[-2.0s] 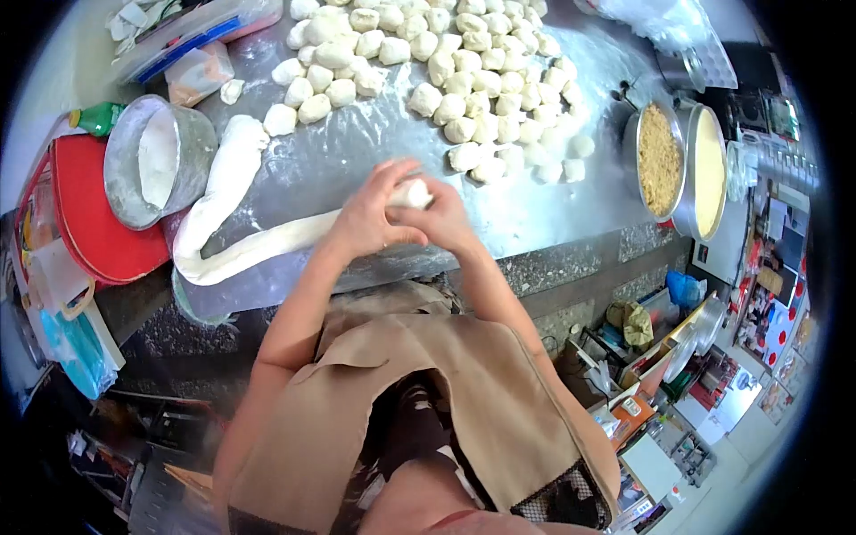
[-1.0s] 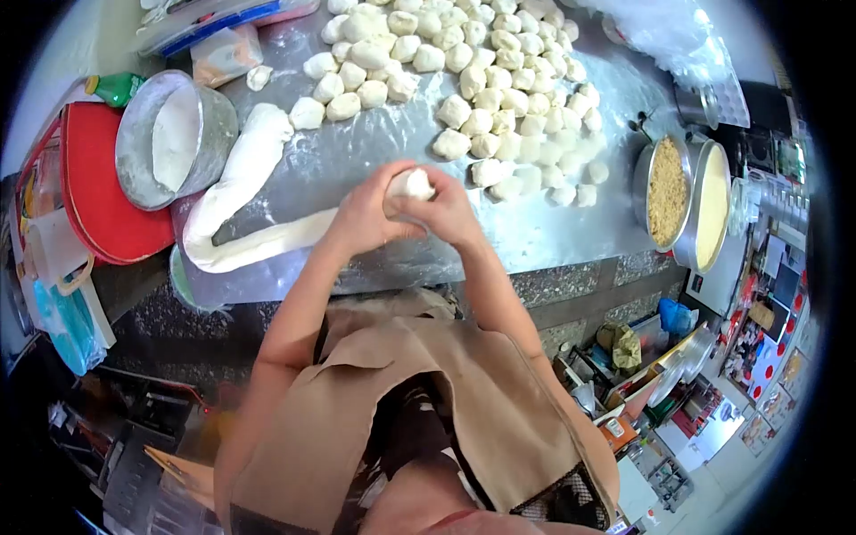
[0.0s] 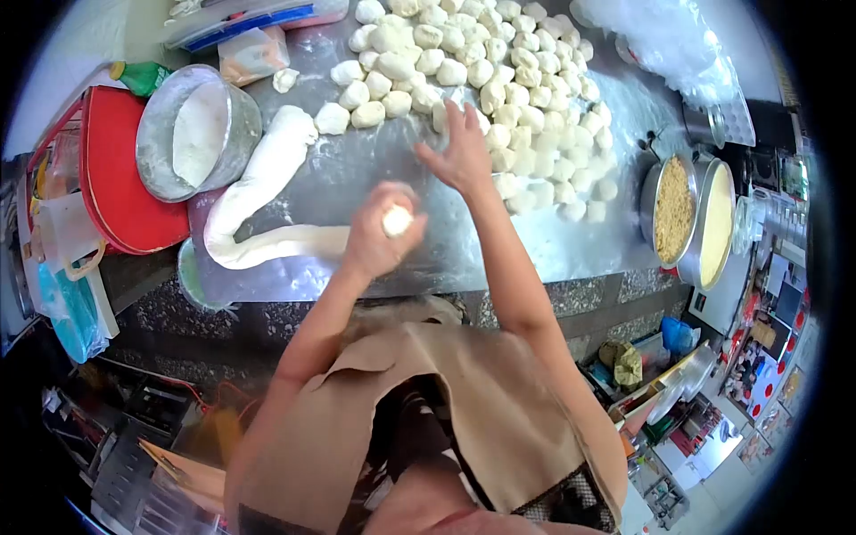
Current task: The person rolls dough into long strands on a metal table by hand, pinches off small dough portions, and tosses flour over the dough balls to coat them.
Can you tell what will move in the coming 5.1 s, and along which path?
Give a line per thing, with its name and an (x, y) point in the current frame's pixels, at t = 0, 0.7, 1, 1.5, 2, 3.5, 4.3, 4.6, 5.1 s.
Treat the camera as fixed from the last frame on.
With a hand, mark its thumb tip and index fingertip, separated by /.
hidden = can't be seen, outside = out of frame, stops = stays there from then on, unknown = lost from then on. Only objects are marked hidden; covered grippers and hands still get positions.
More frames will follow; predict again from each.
long dough strand: (225, 251) (228, 257) (226, 255) (230, 256) (236, 253) (451, 260) (447, 264) (468, 251) (487, 242)
small dough piece: hidden (417, 193) (426, 135) stops
small dough piece: hidden hidden hidden (411, 200) hidden (412, 157) stops
left hand: (424, 221)/(410, 213) (414, 215)/(407, 190) (413, 220)/(397, 215) (413, 225)/(403, 200) (429, 249)/(415, 235) (359, 286)/(364, 258) (400, 269)/(397, 233) (374, 254)/(368, 224) (537, 294)/(545, 266)
right hand: (439, 134)/(455, 113) (386, 198)/(398, 178) (427, 154)/(440, 132) (403, 216)/(411, 192) (427, 175)/(444, 153) (493, 229)/(509, 211) (502, 271)/(525, 250) (533, 266)/(551, 247) (551, 279)/(568, 259)

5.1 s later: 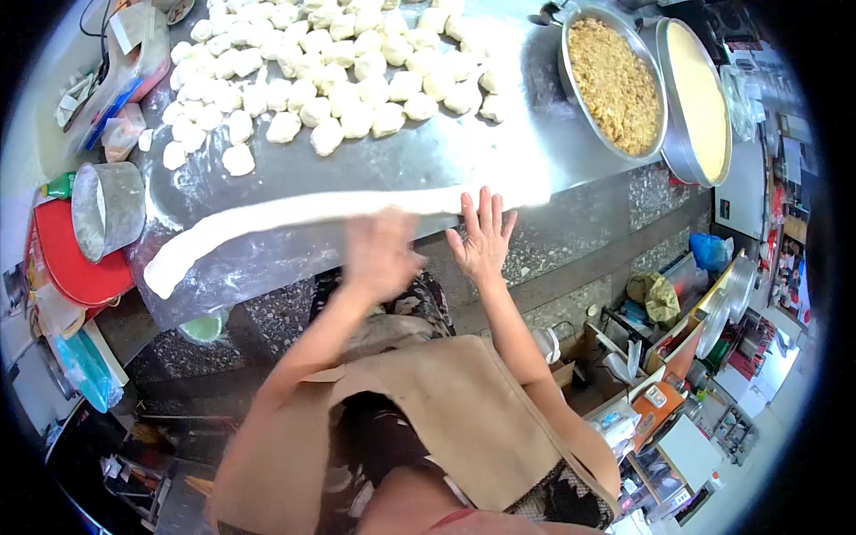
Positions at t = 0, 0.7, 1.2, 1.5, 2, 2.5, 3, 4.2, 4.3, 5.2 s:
long dough strand: (337, 205) (393, 174) (373, 181) (354, 205) (293, 220) (255, 251) (282, 234) (272, 234) (255, 239) (229, 251)
left hand: (411, 247)/(404, 209) (381, 185)/(370, 149) (335, 206)/(322, 174) (289, 202)/(277, 169) (279, 256)/(282, 249) (191, 298)/(190, 294) (332, 248)/(339, 191) (455, 195)/(448, 180) (447, 189)/(432, 181) (412, 211)/(403, 198)
right hand: (448, 222)/(464, 190) (514, 140)/(528, 118) (541, 150)/(543, 132) (546, 143)/(552, 127) (314, 178)/(309, 184) (449, 169)/(448, 170) (458, 151)/(467, 142) (462, 120)/(473, 117) (472, 116)/(486, 105) (436, 133)/(450, 121)

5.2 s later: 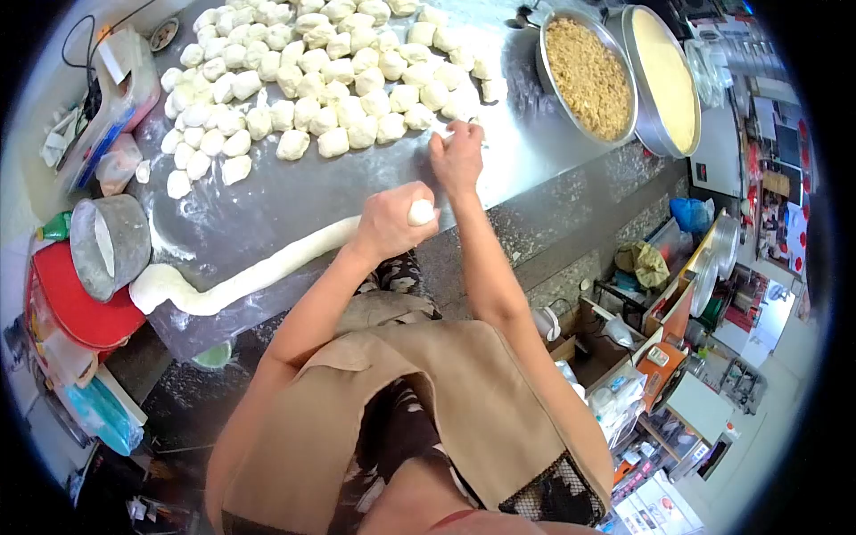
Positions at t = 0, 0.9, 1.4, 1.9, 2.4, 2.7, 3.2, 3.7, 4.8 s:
long dough strand: (267, 272) (243, 286) (225, 294) (206, 303) (201, 307) (199, 303) (198, 303) (183, 299) (176, 301)
small dough piece: hidden hidden (361, 212) (419, 158) stops
small dough piece: hidden hidden hidden hidden (318, 227) (373, 164) (385, 174) stops
small dough piece: hidden hidden hidden hidden hidden hidden (289, 229) (319, 185) (321, 182)
left hand: (435, 215)/(425, 204) (404, 237)/(389, 226) (360, 239)/(352, 215) (334, 226)/(322, 217) (320, 246)/(313, 231) (327, 244)/(312, 235) (305, 249)/(295, 226) (289, 245)/(277, 235) (255, 247)/(245, 241)
right hand: (440, 141)/(451, 130) (412, 155)/(419, 149) (330, 227)/(340, 208) (371, 203)/(389, 172) (286, 238)/(294, 224) (357, 177)/(373, 158) (275, 237)/(284, 218) (321, 182)/(332, 163) (268, 245)/(265, 213)

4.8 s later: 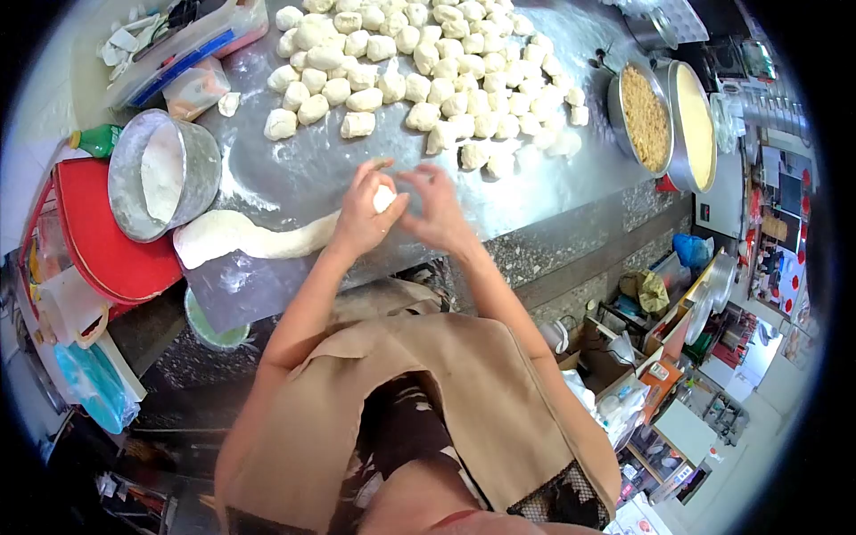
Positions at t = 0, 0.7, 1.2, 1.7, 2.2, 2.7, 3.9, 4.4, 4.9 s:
long dough strand: (281, 245) (272, 241) (292, 224) (443, 206) (400, 229) (359, 235) (335, 179) (374, 179) (371, 225)
left hand: (408, 198)/(395, 191) (393, 206)/(383, 196) (376, 225)/(364, 194) (346, 231)/(345, 190) (313, 272)/(311, 234) (299, 272)/(291, 232) (252, 190)/(251, 200) (247, 205)/(242, 206) (323, 267)/(316, 235)
right hand: (403, 203)/(406, 170) (385, 155)/(392, 144) (382, 203)/(385, 177) (581, 176)/(576, 181) (489, 194)/(522, 184) (310, 241)/(319, 209) (317, 180)/(324, 165) (437, 226)/(438, 199) (350, 269)/(352, 233)

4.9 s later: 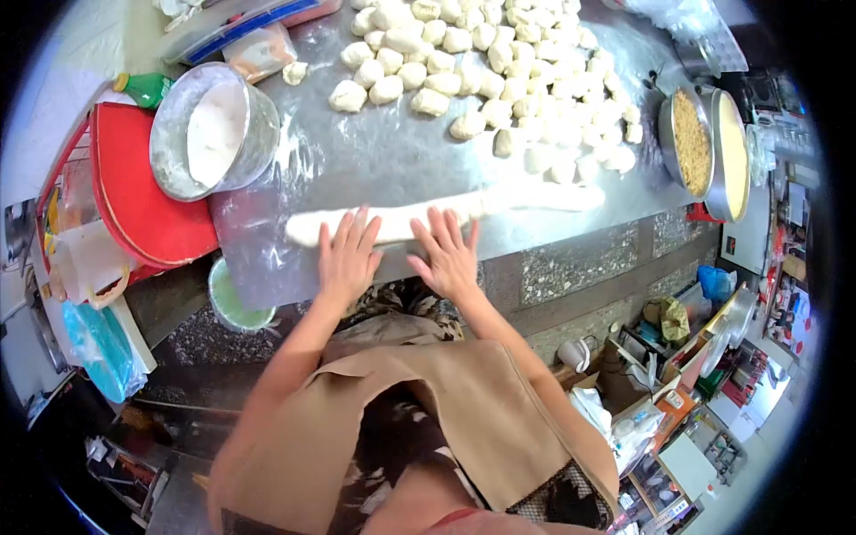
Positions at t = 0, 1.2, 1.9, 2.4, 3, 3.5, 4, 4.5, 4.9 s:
long dough strand: (435, 214) (411, 206) (448, 210) (429, 242) (422, 237) (410, 212) (430, 246) (460, 229) (458, 236)
left hand: (378, 252)/(376, 218) (336, 311)/(348, 298) (342, 265)/(340, 211) (362, 300)/(363, 291) (283, 304)/(287, 290) (406, 242)/(425, 197) (383, 278)/(377, 260) (328, 275)/(316, 257) (542, 244)/(561, 199)
right hand: (407, 258)/(414, 220) (393, 211)/(376, 216) (423, 207)/(413, 205) (459, 206)/(451, 211) (525, 198)/(513, 194) (528, 207)/(518, 201) (568, 203)/(557, 205) (610, 203)/(602, 194) (579, 198)/(583, 193)

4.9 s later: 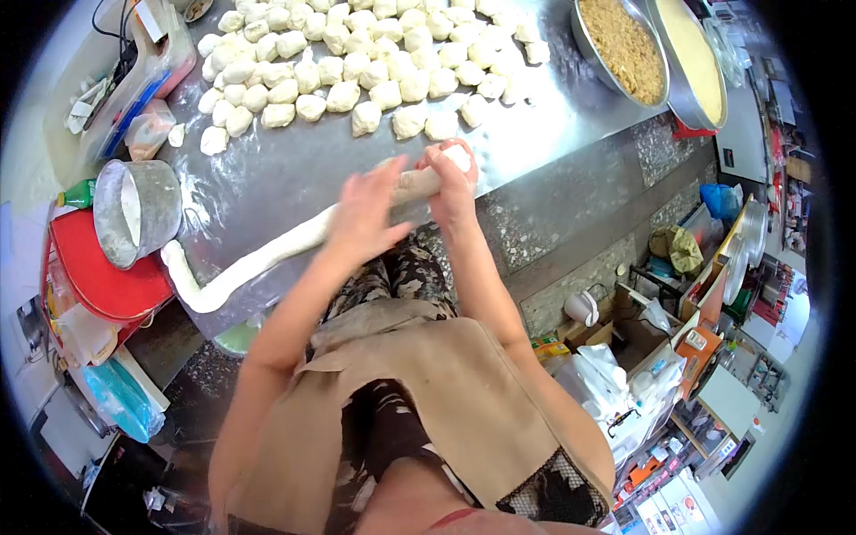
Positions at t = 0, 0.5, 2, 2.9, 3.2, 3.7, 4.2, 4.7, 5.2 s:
long dough strand: (288, 243) (296, 240) (272, 252) (243, 269) (238, 272) (233, 274) (227, 277) (217, 281) (223, 276)
small dough piece: hidden (457, 181) (533, 117) stops
small dough piece: hidden hidden (427, 188) (496, 139) stops
small dough piece: hidden hidden hidden (378, 188) (363, 200) (421, 169) stops
small dough piece: hidden hidden hidden hidden hidden hidden (331, 208) (359, 166) (353, 168)
left hand: (407, 219)/(404, 165) (467, 194)/(455, 168) (422, 199)/(417, 186) (389, 216)/(374, 194) (386, 211)/(375, 195) (368, 205)/(353, 195) (353, 228)/(345, 199) (333, 208)/(320, 200) (333, 223)/(325, 204)
right hand: (430, 154)/(440, 145) (443, 182)/(455, 165) (405, 182)/(414, 180) (367, 203)/(377, 183) (354, 197)/(370, 179) (409, 176)/(431, 147) (320, 207)/(334, 187) (368, 176)/(377, 148) (299, 216)/(308, 194)

